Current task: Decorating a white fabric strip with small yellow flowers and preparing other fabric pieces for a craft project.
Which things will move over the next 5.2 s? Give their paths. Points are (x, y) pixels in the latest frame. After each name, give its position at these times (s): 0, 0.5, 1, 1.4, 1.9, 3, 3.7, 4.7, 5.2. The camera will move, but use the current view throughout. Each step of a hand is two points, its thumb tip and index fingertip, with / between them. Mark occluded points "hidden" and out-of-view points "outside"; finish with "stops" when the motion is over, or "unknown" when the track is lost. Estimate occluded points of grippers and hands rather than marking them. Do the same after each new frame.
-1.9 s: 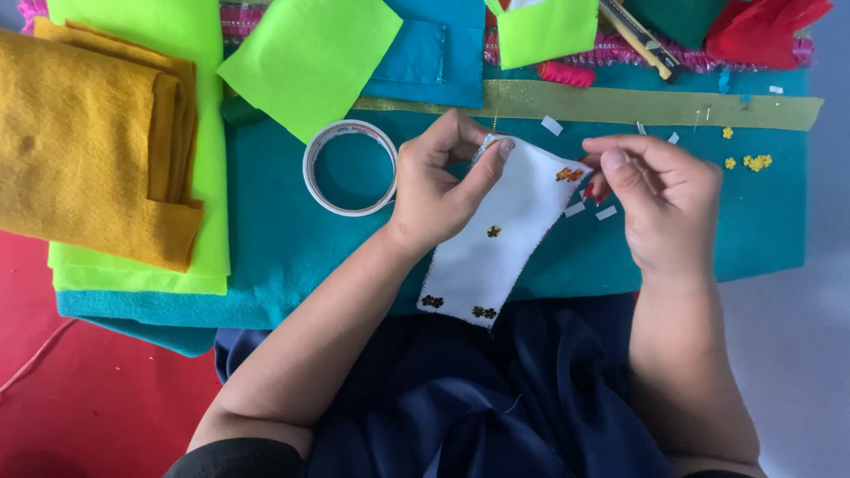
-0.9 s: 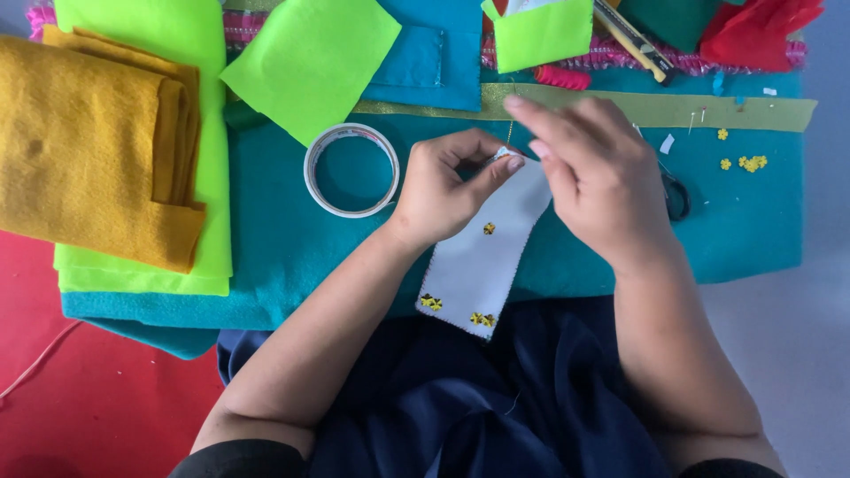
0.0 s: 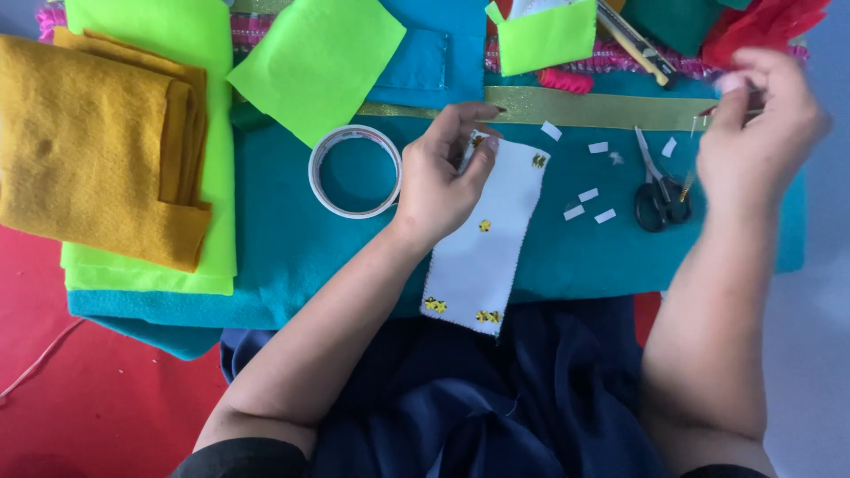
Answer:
white fabric strip with yellow flowers: (483, 228) (488, 225) (520, 216) (516, 216) (510, 169) stops
yellow thread: (693, 166) (697, 107) stops
left hand: (493, 138)/(494, 115) (496, 134)/(504, 128) (479, 131)/(487, 124) (486, 129)/(492, 134) (537, 213)/(537, 192) (542, 301)/(522, 202) (544, 308)/(520, 206) (541, 288)/(491, 180) (535, 278)/(496, 181)
right hand: (718, 83)/(740, 49) (572, 165)/(564, 156) (565, 132)/(578, 120) (559, 141)/(589, 108) (492, 262)/(503, 222) (480, 266)/(490, 208) (492, 263)/(496, 214) (500, 262)/(503, 220) (555, 209)/(569, 194)

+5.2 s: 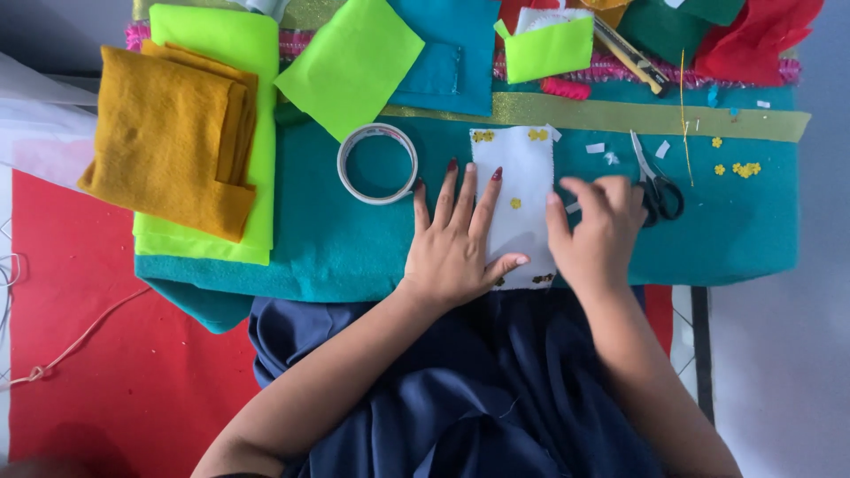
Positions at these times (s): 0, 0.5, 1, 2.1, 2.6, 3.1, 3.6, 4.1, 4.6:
white fabric strip with yellow flowers: (515, 206) (511, 205) (465, 189) (487, 37) stops
neon green felt rectangle: (351, 65) (351, 65) (351, 65) (338, 18) (489, 201) stops
bunch of white paper scraps: (572, 207) (572, 207) (572, 207) (572, 207) (572, 207) (572, 207) (578, 202) (605, 211) (586, 165)
left hand: (528, 258)/(496, 172) (509, 240)/(457, 161) (403, 177)/(414, 177) (307, 35)/(320, 34) (463, 204)/(473, 150) (486, 210)/(484, 171) (476, 212)/(485, 175) stops
right hand: (551, 200)/(564, 187) (536, 186)/(547, 183) (538, 235)/(551, 219) (713, 164)/(710, 159) (616, 155)/(627, 136) (629, 169)/(629, 169) (569, 214)/(577, 196) (603, 213)/(606, 200) (584, 165)/(582, 166)

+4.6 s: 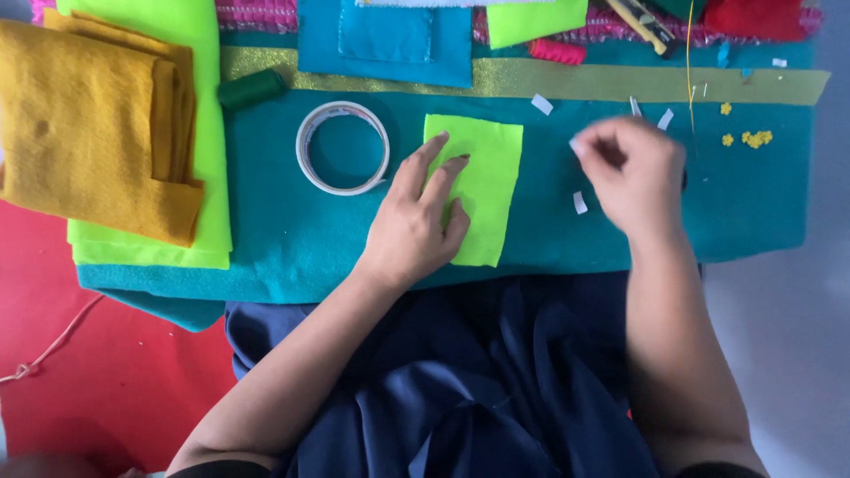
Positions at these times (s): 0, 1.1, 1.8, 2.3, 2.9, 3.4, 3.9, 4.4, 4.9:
yellow thread: (691, 73) (691, 73) (691, 73) (691, 73) (687, 84) (815, 118) (750, 201) (744, 188) (744, 188)
bunch of white paper scraps: (579, 146) (572, 188) (533, 195) (504, 200) (483, 218) (462, 236) hidden hidden hidden
left hand: (452, 198)/(464, 157) (465, 210)/(471, 172) (486, 199)/(511, 193) (486, 195)/(505, 181) (452, 173)/(472, 150) (471, 201)/(461, 175) (446, 176)/(487, 181) (477, 184)/(516, 171) (487, 194)/(528, 192)
right hand: (577, 141)/(575, 143) (571, 202)/(570, 198) (488, 206)/(493, 218) (495, 186)/(521, 221) (697, 140)/(708, 136) (829, 193)/(823, 180) (786, 228)/(781, 225) (759, 137)/(803, 134) (747, 128)/(769, 129)

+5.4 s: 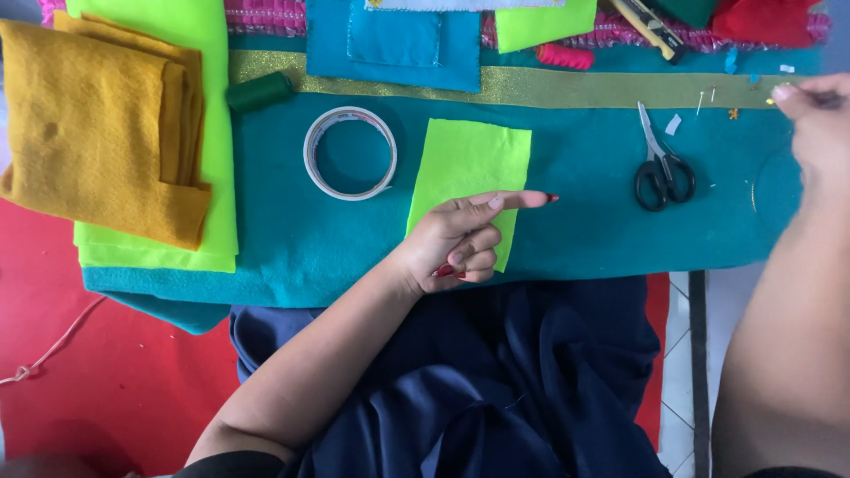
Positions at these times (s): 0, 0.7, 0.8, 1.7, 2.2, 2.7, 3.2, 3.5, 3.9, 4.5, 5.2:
bunch of white paper scraps: hidden hidden hidden (517, 218) (535, 220) (602, 217) (781, 203) (768, 202) (784, 208) stops
left hand: (502, 202)/(542, 200) (503, 199)/(545, 193) (502, 199)/(544, 192) (530, 180)/(561, 160) (514, 166)/(581, 176) (536, 174)/(582, 171) (565, 208)/(580, 186) (557, 199)/(576, 172) (553, 186)/(575, 167) (554, 182)/(573, 166) (555, 180)/(573, 159)
right hand: (781, 85)/(796, 86) (740, 113)/(756, 104) (729, 115)/(747, 107) (740, 147)/(746, 138) (531, 246)/(547, 194) (616, 215)/(609, 213) (772, 204)/(797, 191) (780, 204)/(787, 203) (757, 198)/(806, 196) (782, 193)/(823, 183) (673, 110)/(677, 109)

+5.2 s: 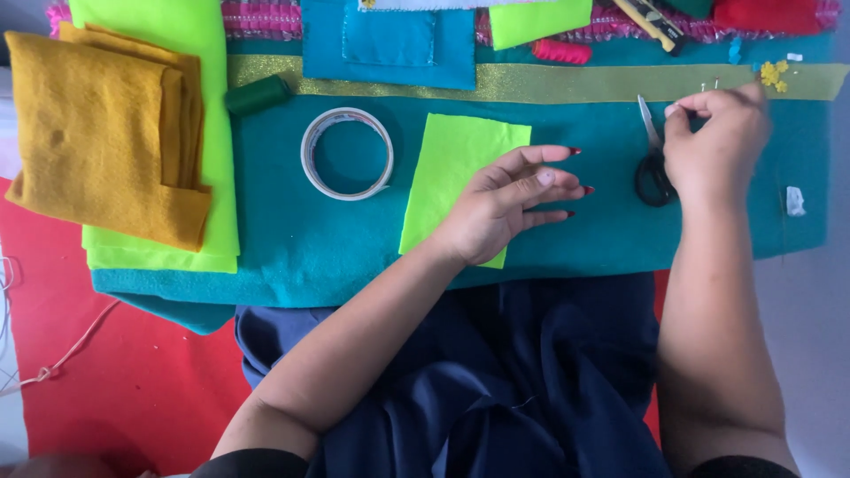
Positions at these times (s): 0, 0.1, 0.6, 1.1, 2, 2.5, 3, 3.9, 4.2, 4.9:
small white paper scrap: (671, 110) (675, 112) (805, 199) hidden hidden hidden hidden hidden hidden hidden
sewing needle: hidden hidden hidden hidden hidden (674, 145) (674, 145) (690, 142) (690, 147) (591, 144)
left hand: (550, 178)/(568, 155) (551, 180)/(568, 155) (552, 178)/(568, 156) (550, 179)/(554, 188) (549, 172)/(566, 165) (546, 171)/(565, 163) (547, 173)/(565, 163) (547, 171)/(565, 164) (548, 172)/(566, 164) (545, 175)/(557, 168)
right hand: (675, 104)/(679, 102) (680, 109)/(680, 106) (824, 205)/(813, 195) (725, 143)/(741, 144) (734, 129)/(740, 131) (710, 167)/(716, 166) (682, 160)/(692, 160) (690, 158)/(695, 162) (674, 152)/(689, 173) (584, 167)/(592, 167)

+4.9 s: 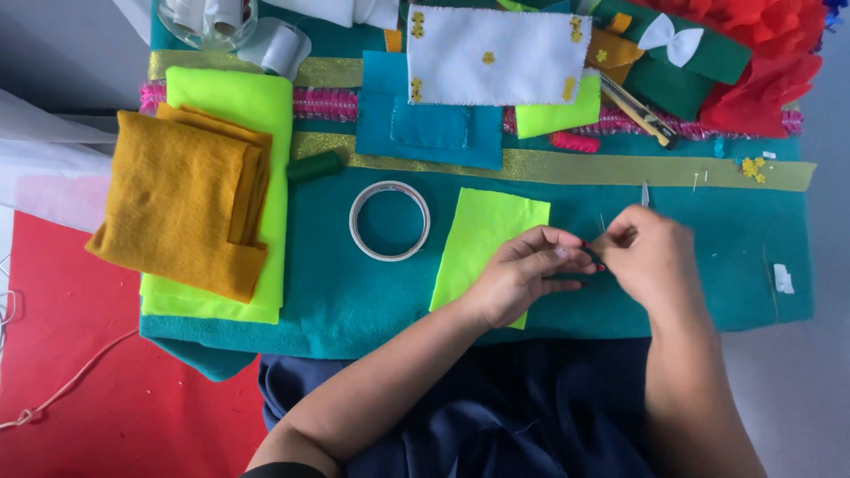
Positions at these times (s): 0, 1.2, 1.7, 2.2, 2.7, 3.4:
left hand: (567, 251)/(576, 245) (563, 248)/(577, 240) (568, 249)/(580, 242) (568, 249)/(580, 241) (574, 282)/(585, 257) (534, 273)/(540, 216)
right hand: (596, 242)/(604, 242) (753, 218)/(769, 199) (829, 251)/(849, 223) unknown

